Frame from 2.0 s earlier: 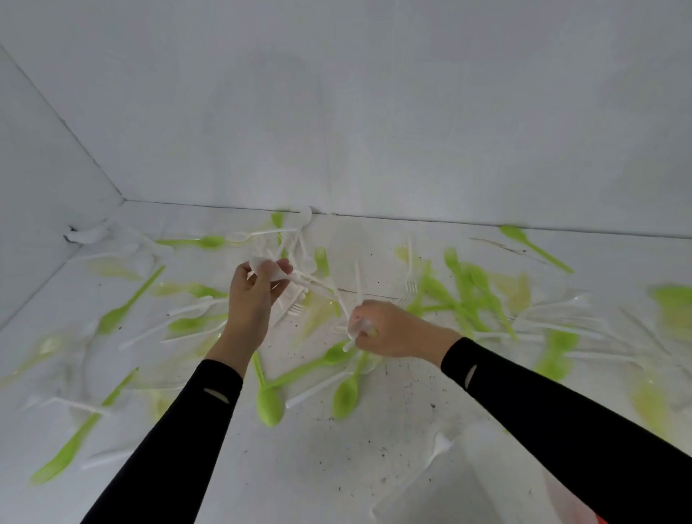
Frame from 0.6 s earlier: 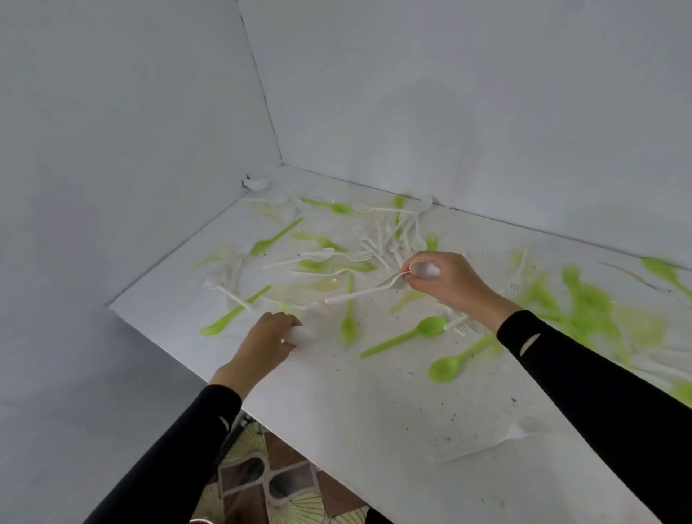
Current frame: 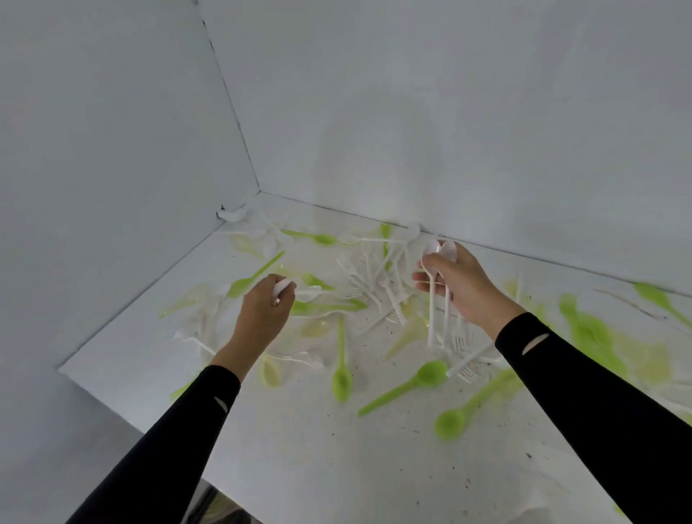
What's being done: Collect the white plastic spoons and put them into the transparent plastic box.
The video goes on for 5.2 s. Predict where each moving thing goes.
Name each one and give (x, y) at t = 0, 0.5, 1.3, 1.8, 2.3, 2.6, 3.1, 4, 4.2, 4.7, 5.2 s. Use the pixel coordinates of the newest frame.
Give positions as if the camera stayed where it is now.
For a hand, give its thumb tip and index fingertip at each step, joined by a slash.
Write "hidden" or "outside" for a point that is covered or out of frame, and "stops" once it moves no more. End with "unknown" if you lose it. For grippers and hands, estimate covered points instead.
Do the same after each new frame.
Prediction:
bunch of white plastic spoons: (290, 290) (301, 286) (320, 287) (312, 231) (341, 229) (343, 223) (292, 221) (251, 225) (260, 233) (264, 235) (235, 232)
bunch of white plastic spoons: (439, 276) (414, 272) (425, 281) (425, 222) (414, 232) (404, 243) (377, 213) (314, 219) (304, 225) (319, 197) (283, 235)
left hand: (292, 285)/(287, 288) (301, 285)/(301, 280) (320, 290)/(315, 286) (321, 226)/(312, 226) (354, 230)/(336, 232) (353, 224)/(350, 231) (304, 215)/(297, 234) (255, 226)/(253, 221) (272, 236)/(261, 229) (263, 237)/(255, 232) (241, 235)/(237, 233)
right hand: (424, 262)/(424, 253) (420, 271)/(413, 269) (441, 287)/(427, 281) (422, 223)/(430, 229) (403, 239)/(415, 247) (394, 250)/(404, 253) (386, 225)/(387, 231) (321, 220)/(320, 219) (313, 226)/(317, 224) (317, 203)/(320, 208) (292, 244)/(293, 246)

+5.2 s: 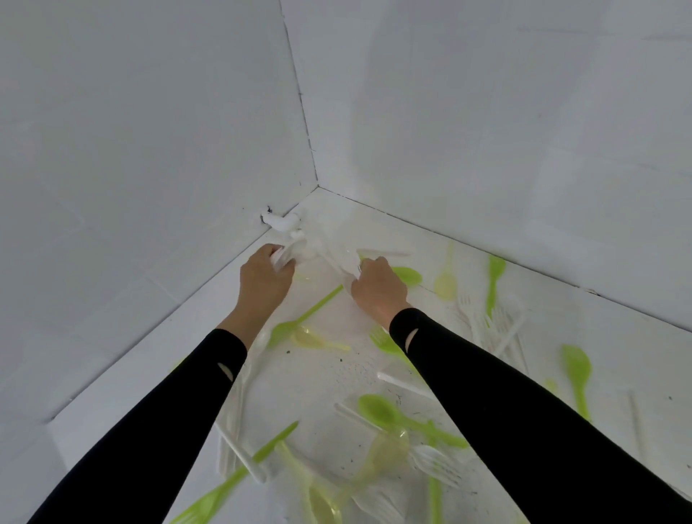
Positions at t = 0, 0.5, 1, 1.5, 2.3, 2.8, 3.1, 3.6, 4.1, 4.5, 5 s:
bunch of white plastic spoons: (284, 255) (269, 254) (296, 330) (348, 510) (147, 475) (194, 404) (202, 397) (159, 447) (302, 489) outside hidden
bunch of white plastic spoons: (348, 263) (407, 246) (467, 296) (354, 410) (351, 363) (251, 341) (258, 335) (351, 286) (453, 362) outside hidden
left hand: (291, 260)/(286, 255) (269, 229)/(280, 239) (294, 309)/(288, 268) (369, 402)/(397, 418) (177, 407)/(165, 403) (219, 408)/(195, 392) (229, 406)/(202, 384) (194, 382)/(185, 383) (343, 357)/(372, 381) outside unknown
right hand: (360, 277)/(361, 280) (402, 249)/(407, 239) (477, 294)/(514, 311) (379, 415)/(367, 395) (350, 393)/(353, 373) (271, 356)/(271, 344) (264, 345)/(277, 335) (350, 298)/(361, 295) (458, 373)/(462, 366) outside unknown

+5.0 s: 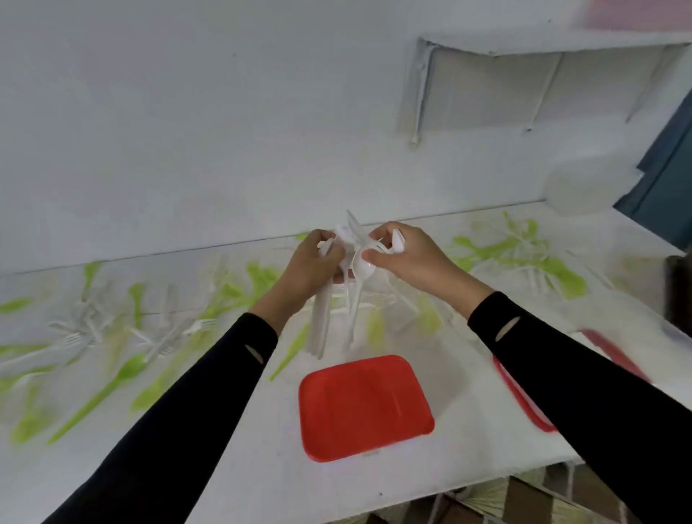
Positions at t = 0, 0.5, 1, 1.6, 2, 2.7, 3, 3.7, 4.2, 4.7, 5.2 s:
bunch of white plastic spoons: (323, 297) (471, 275) (486, 241) (535, 240) (541, 255) (544, 262) (544, 263) (542, 249) (528, 232) (517, 245) (531, 239)
bunch of white plastic spoons: (363, 257) (518, 236) (553, 229) (577, 250) (584, 248) (566, 257) hidden hidden hidden hidden hidden
white plastic spoon: hidden hidden hidden hidden hidden hidden hidden hidden (488, 277) (445, 270) (464, 238)
left hand: (344, 243)/(343, 246) (499, 223)/(505, 242) (504, 185)/(494, 201) (534, 195)/(522, 198) (524, 206)/(519, 216) (544, 216)/(530, 231) (545, 215)/(533, 228) (519, 207)/(513, 211) (539, 212)/(517, 206) (453, 292)/(445, 296) (442, 248)/(436, 249)
right hand: (363, 253)/(368, 244) (494, 235)/(508, 240) (529, 208)/(525, 196) (540, 219)/(523, 213) (565, 201)/(557, 205) (538, 229)/(524, 214) (537, 230)/(525, 231) (541, 257)/(523, 223) (534, 249)/(527, 229) (531, 258)/(517, 243) (532, 245)/(524, 237)

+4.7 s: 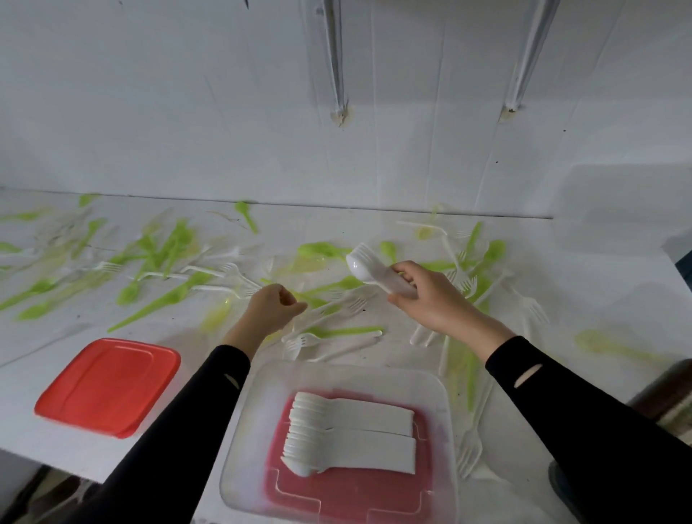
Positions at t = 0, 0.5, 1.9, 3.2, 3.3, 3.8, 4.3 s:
bunch of white plastic spoons: (379, 272) (409, 269) (425, 256) (409, 252) (408, 253) (402, 253) (402, 252)
white plastic spoon: (267, 279) (291, 247) hidden hidden hidden hidden hidden
left hand: (304, 305)/(291, 307) (290, 252)/(287, 251) (418, 267)/(423, 270) (389, 249)/(398, 244) (385, 249)/(396, 246) (384, 230)/(369, 206) (380, 229)/(374, 215)
right hand: (387, 293)/(387, 269) (399, 277)/(406, 263) (419, 251)/(413, 262) (408, 244)/(399, 247) (404, 244)/(399, 246) (404, 254)/(395, 249) (397, 259)/(393, 250)

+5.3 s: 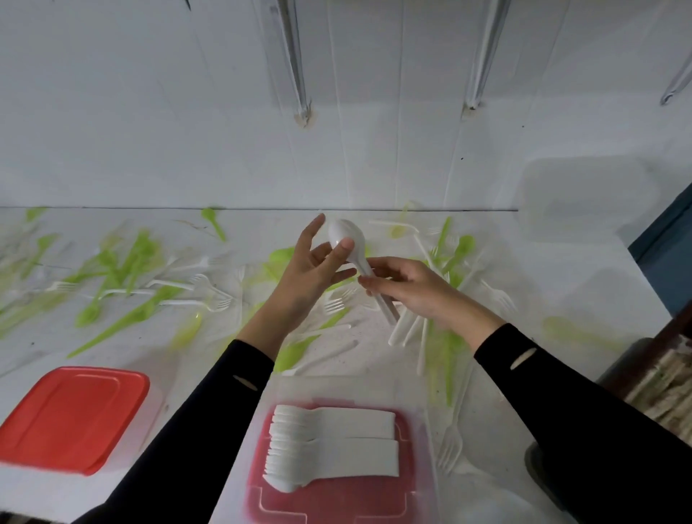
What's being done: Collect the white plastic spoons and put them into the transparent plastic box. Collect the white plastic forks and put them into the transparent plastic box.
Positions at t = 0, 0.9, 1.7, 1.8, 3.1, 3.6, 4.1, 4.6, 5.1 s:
bunch of white plastic spoons: (362, 266) (316, 511) (295, 507) (295, 504) (340, 492) (340, 492) (340, 492) (340, 492) hidden
bunch of white plastic forks: hidden hidden hidden hidden hidden (447, 436) (447, 354) (418, 241) (422, 251)
bunch of white plastic forks: hidden (489, 480) (489, 480) (489, 480) (489, 480) (489, 480) (469, 441) (451, 408) (511, 296)
left hand: (349, 243)/(328, 217) (294, 464)/(303, 462) (299, 468)/(302, 462) (299, 464)/(303, 459) (415, 317)/(407, 318) (437, 411)/(462, 411) (445, 349)/(452, 346) (426, 241)/(428, 230) (438, 251)/(427, 245)
right hand: (361, 278)/(354, 264) (340, 518)/(320, 518) (323, 517)/(320, 483) (323, 511)/(323, 486) (437, 302)/(443, 309) (488, 459)/(487, 439) (458, 468)/(490, 450) (435, 402)/(459, 393) (495, 267)/(494, 273)

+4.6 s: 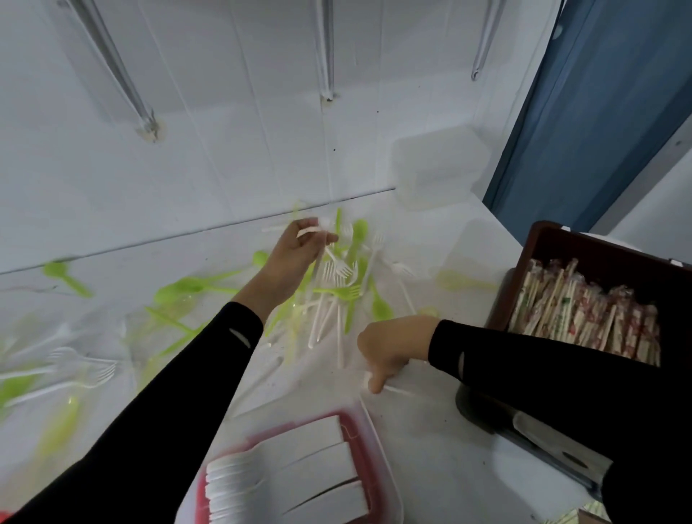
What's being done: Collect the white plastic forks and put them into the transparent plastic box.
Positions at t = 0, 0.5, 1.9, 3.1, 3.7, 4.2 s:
bunch of white plastic forks: (314, 238) (321, 246) (296, 236) (279, 230) (313, 255) (310, 255)
bunch of white plastic forks: (387, 387) (409, 266) (405, 247) (354, 275) (335, 264) hidden
left hand: (322, 236)/(320, 225) (336, 243)/(324, 240) (303, 207)/(317, 229) (273, 205)/(292, 209) (313, 207)/(332, 235) (290, 214)/(305, 233)
right hand: (373, 387)/(390, 370) (389, 244)/(390, 249) (395, 221)/(385, 222) (319, 223)/(332, 241) (315, 235)/(304, 231) (303, 257)/(305, 247)

